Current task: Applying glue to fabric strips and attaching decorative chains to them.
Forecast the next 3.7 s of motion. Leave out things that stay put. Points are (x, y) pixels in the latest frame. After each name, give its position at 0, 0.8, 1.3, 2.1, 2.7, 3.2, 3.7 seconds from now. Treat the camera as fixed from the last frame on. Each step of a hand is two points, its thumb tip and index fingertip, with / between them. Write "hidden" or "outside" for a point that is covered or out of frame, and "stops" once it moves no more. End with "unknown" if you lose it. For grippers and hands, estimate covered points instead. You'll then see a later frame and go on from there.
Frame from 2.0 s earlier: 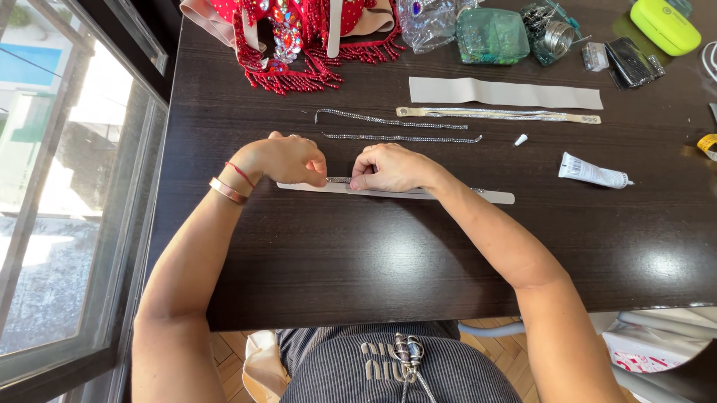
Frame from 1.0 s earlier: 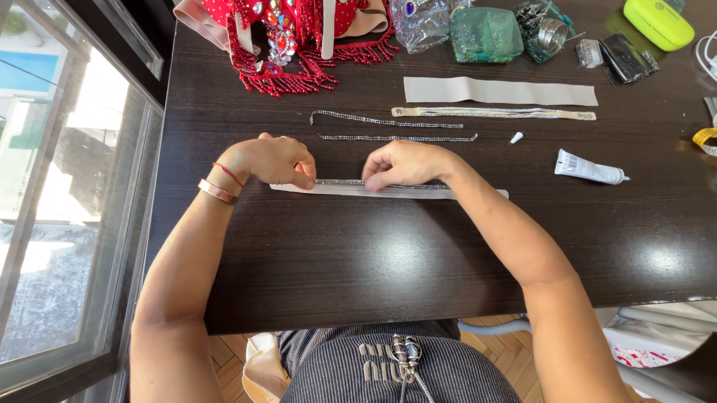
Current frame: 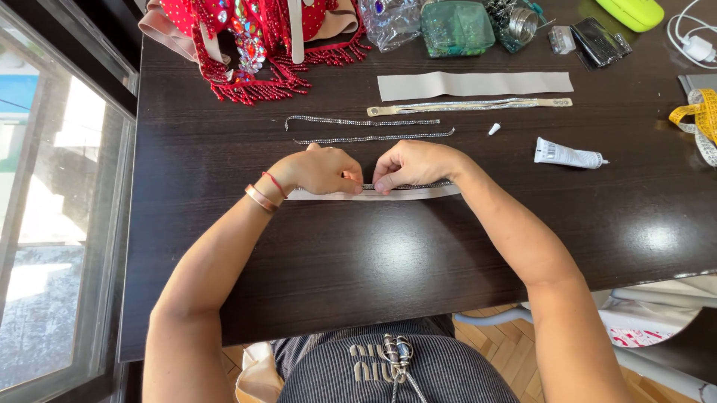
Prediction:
silver rhinestone chain: (369, 187) (378, 184) (379, 185) (393, 186) (396, 188) (390, 190) (394, 184)
left hand: (361, 190)/(358, 189) (372, 191)/(366, 189) (371, 190)/(370, 190) (389, 190)/(384, 191) (390, 194)/(386, 192) (383, 190)/(384, 191) (383, 190)/(383, 185)
right hand: (375, 191)/(375, 189) (408, 190)/(406, 189) (392, 193)/(396, 191) (411, 192)/(405, 184) (424, 192)/(413, 178) (435, 200)/(420, 183) (439, 194)/(425, 176)

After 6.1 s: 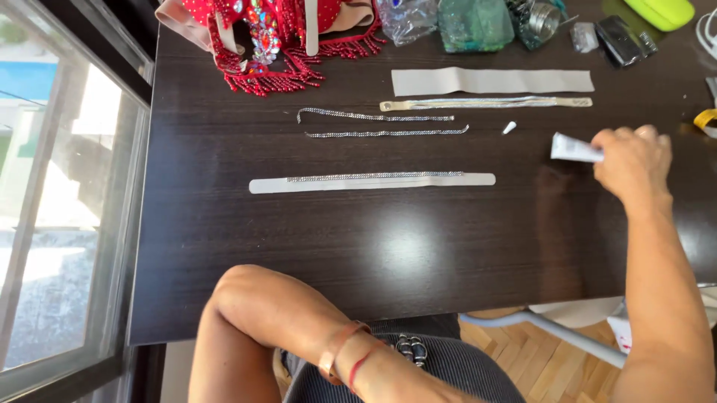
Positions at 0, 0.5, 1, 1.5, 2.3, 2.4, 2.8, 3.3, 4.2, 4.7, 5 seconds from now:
white and red glue tube: (583, 150) (459, 116) (318, 153) (312, 158) (310, 160) (311, 160) (314, 158) (318, 158) (324, 156) (328, 156) (330, 155)
right hand: (605, 159)/(597, 149) (419, 133)/(435, 119) (291, 178)/(298, 166) (292, 181)/(298, 171) (291, 180)/(296, 168) (290, 179)/(296, 168) (296, 178)/(301, 167) (298, 176)/(304, 166) (307, 177)/(311, 166) (311, 179)/(316, 166) (313, 176)/(318, 165)

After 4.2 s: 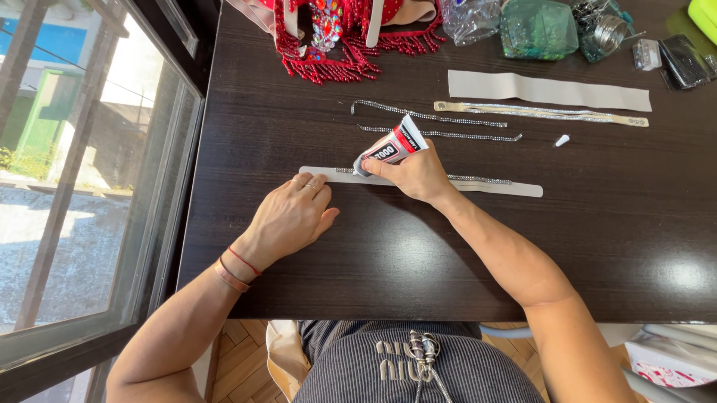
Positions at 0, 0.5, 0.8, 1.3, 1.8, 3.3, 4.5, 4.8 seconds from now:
white and red glue tube: (391, 147) (394, 146) (397, 146) (402, 145) (409, 146) (428, 147) (433, 150) (437, 150)
right hand: (363, 166)/(369, 155) (367, 167)/(374, 156) (369, 166)/(376, 154) (374, 166)/(380, 154) (380, 166)/(387, 155) (397, 166)/(405, 155) (403, 167)/(410, 157) (407, 168)/(414, 158)

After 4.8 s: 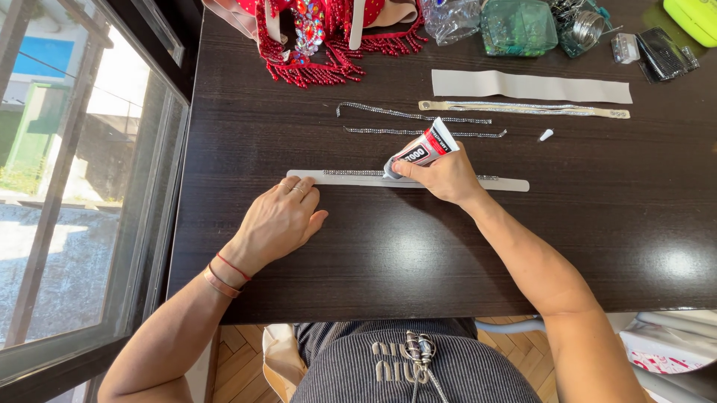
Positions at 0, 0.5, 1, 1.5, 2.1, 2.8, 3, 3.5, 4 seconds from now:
white and red glue tube: (422, 150) (428, 152) (435, 153) (441, 152) (448, 154) (454, 155) (456, 155) (460, 156) (464, 156)
right hand: (394, 169)/(400, 159) (400, 169)/(406, 160) (406, 168)/(413, 160) (413, 169)/(420, 161) (418, 169)/(426, 161) (424, 170)/(431, 162) (427, 170)/(434, 162) (431, 171)/(438, 163) (435, 169)/(442, 163)

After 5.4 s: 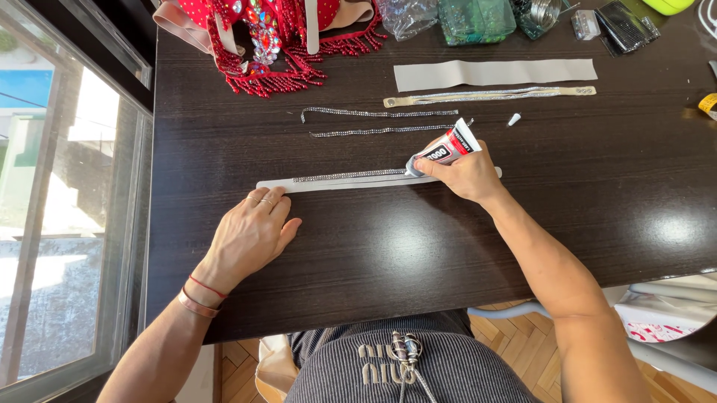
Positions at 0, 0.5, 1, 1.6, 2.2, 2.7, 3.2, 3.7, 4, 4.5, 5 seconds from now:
white and red glue tube: (446, 149) (450, 148) (454, 148) (459, 149) (467, 150) (472, 150) (478, 151) (483, 151) (487, 151) (492, 153) (499, 152)
right hand: (419, 165)/(426, 157) (423, 164)/(430, 155) (427, 164)/(434, 156) (432, 165)/(439, 158) (439, 163)/(446, 157) (443, 164)/(450, 157) (449, 165)/(456, 158) (455, 166)/(463, 158) (458, 165)/(465, 157) (462, 164)/(470, 158) (469, 164)/(476, 157)

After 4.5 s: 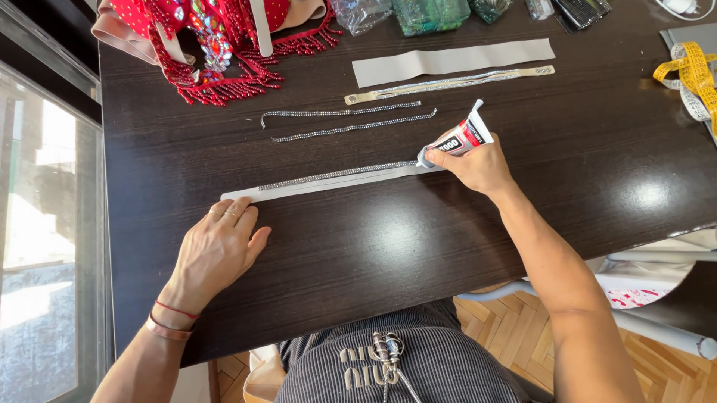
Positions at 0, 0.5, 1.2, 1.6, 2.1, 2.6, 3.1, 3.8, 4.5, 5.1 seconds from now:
white and red glue tube: (456, 142) (462, 141) (470, 140) (474, 140) (481, 141) (490, 138) (461, 130) (529, 113) (540, 119) (540, 119)
left hand: (269, 227)/(255, 212) (270, 227)/(255, 212) (270, 227)/(256, 213) (270, 227)/(256, 213) (270, 227)/(255, 213) (271, 227)/(256, 213) (268, 226)/(252, 214) (269, 205)/(254, 202) (280, 140)/(266, 138) (268, 140)/(261, 130)
right hand: (428, 156)/(435, 149) (435, 155)/(441, 147) (440, 155)/(447, 148) (444, 155)/(451, 148) (450, 156)/(458, 147) (459, 154)/(466, 145) (448, 130)/(449, 125) (555, 122)/(543, 110) (430, 113)/(428, 106) (454, 115)/(451, 108)

